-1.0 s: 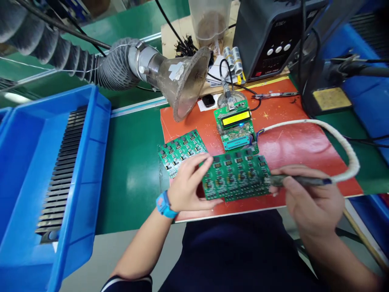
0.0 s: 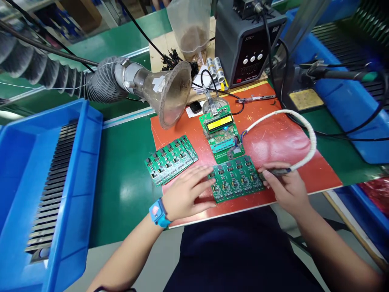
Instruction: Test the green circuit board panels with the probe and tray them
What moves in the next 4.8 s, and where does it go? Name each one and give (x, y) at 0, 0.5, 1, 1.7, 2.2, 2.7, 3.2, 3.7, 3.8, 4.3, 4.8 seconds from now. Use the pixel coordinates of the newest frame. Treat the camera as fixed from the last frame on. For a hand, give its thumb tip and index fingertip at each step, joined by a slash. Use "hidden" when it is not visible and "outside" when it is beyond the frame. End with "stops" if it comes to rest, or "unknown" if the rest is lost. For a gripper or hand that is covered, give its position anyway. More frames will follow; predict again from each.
test probe with white wrapped cable: (280, 171) (277, 171) (278, 171) (278, 172) (277, 171) (277, 171) (278, 171) (281, 173) (275, 175) (266, 176) (266, 175)
left hand: (213, 205)/(216, 180) (220, 207)/(220, 180) (220, 207)/(219, 180) (222, 212)/(225, 183) stops
right hand: (264, 171)/(262, 167) (261, 173)/(259, 169) (263, 173)/(260, 169) (262, 172)/(259, 170) (262, 172)/(259, 170) (262, 172)/(260, 170) (262, 171)/(259, 170) (261, 174)/(260, 171) (258, 175)/(256, 174) (252, 178)/(249, 174) (251, 177)/(249, 175)

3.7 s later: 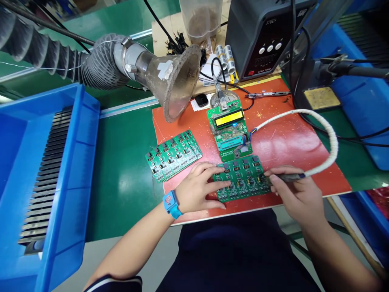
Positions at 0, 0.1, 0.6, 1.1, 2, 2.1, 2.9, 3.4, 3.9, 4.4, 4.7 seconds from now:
test probe with white wrapped cable: (292, 176) (285, 178) (275, 177) (275, 177) (274, 177) (274, 177) (275, 177) (275, 177) (276, 177) (270, 182) (265, 181)
left hand: (227, 211)/(230, 184) (227, 211)/(230, 184) (227, 211)/(230, 184) (227, 211)/(230, 184) (238, 214)/(240, 182) (238, 214)/(239, 182) (233, 212)/(227, 185) stops
right hand: (271, 175)/(269, 172) (267, 177)/(265, 175) (259, 179)/(256, 175) (258, 178)/(256, 175) (259, 179)/(256, 176) (259, 178)/(256, 176) (259, 178)/(256, 176) (259, 178)/(256, 175) (260, 178)/(256, 175) (255, 182)/(251, 179) (249, 182)/(246, 178)

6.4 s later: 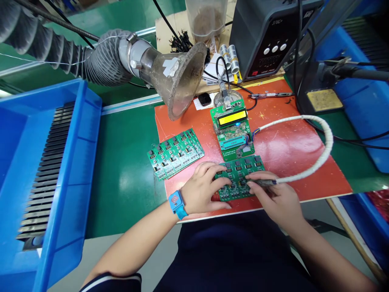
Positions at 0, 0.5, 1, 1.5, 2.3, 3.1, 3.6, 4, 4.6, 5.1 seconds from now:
test probe with white wrapped cable: (266, 182) (266, 183) (266, 182) (266, 182) (268, 181) (254, 185) stops
left hand: (234, 211)/(230, 183) (235, 212)/(229, 184) (234, 211)/(230, 184) (234, 211)/(230, 184) (234, 211)/(229, 184) (234, 211)/(229, 183) (233, 211)/(229, 184) (233, 211)/(229, 184) (232, 211)/(224, 185) (232, 209)/(221, 188)
right hand: (250, 182)/(248, 179) (250, 181)/(247, 179) (250, 182)/(248, 179) (251, 182)/(248, 179) (252, 182)/(249, 179) (239, 185)/(237, 181) stops

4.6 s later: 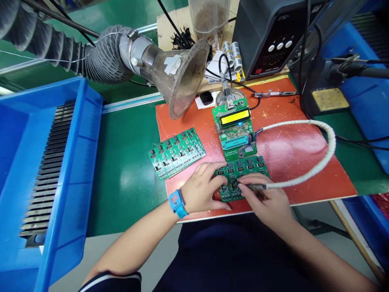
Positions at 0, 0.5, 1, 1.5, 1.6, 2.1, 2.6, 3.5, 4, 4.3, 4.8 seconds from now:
test probe with white wrapped cable: (256, 187) (256, 186) (256, 187) (256, 187) (256, 186) (258, 186) (247, 187) (246, 188) stops
right hand: (242, 185)/(241, 184) (242, 186)/(240, 184) (242, 186)/(240, 184) (242, 185)/(240, 184) (241, 185)/(239, 183) (242, 185)/(240, 182) (233, 186)/(231, 183) stops

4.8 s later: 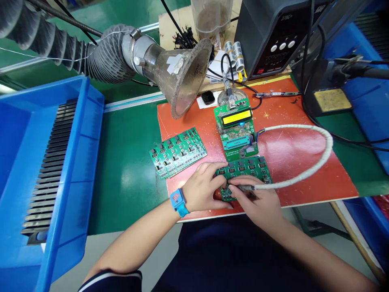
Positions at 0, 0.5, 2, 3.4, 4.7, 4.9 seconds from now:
test probe with white wrapped cable: (246, 188) (246, 188) (246, 188) (298, 175) (289, 172) (289, 172)
green circuit board panel: (246, 178) (246, 178) (246, 178) (174, 156) (176, 152) (177, 152)
left hand: (232, 206)/(222, 189) (232, 206)/(223, 188) (233, 211)/(230, 173) (167, 176)/(155, 145) (175, 175)/(163, 147) (175, 176)/(164, 147)
right hand: (233, 186)/(231, 184) (233, 186)/(231, 185) (233, 186)/(231, 185) (280, 173)/(276, 169) (273, 172)/(269, 169) (273, 172)/(269, 169)

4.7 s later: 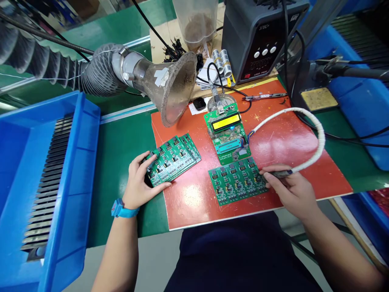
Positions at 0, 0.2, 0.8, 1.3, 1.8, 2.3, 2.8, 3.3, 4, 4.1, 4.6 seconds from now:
test probe with white wrapped cable: (281, 173) (281, 173) (282, 173) (282, 174) (282, 174) (282, 174) (287, 175) (273, 178) stops
left hand: (171, 182)/(157, 155) (171, 183)/(158, 156) (171, 183)/(158, 156) (171, 184)/(158, 157) (170, 184)/(158, 157) (171, 183)/(159, 157) (171, 183)/(159, 156) (170, 184)/(158, 157) (170, 183)/(158, 157) (170, 184)/(158, 157) (212, 194)/(217, 184)
right hand: (266, 174)/(262, 171) (266, 174)/(262, 171) (266, 174)/(262, 172) (266, 175)/(262, 173) (266, 174)/(262, 173) (267, 174)/(263, 173) (267, 175)/(263, 173) (257, 179)/(254, 177) stops

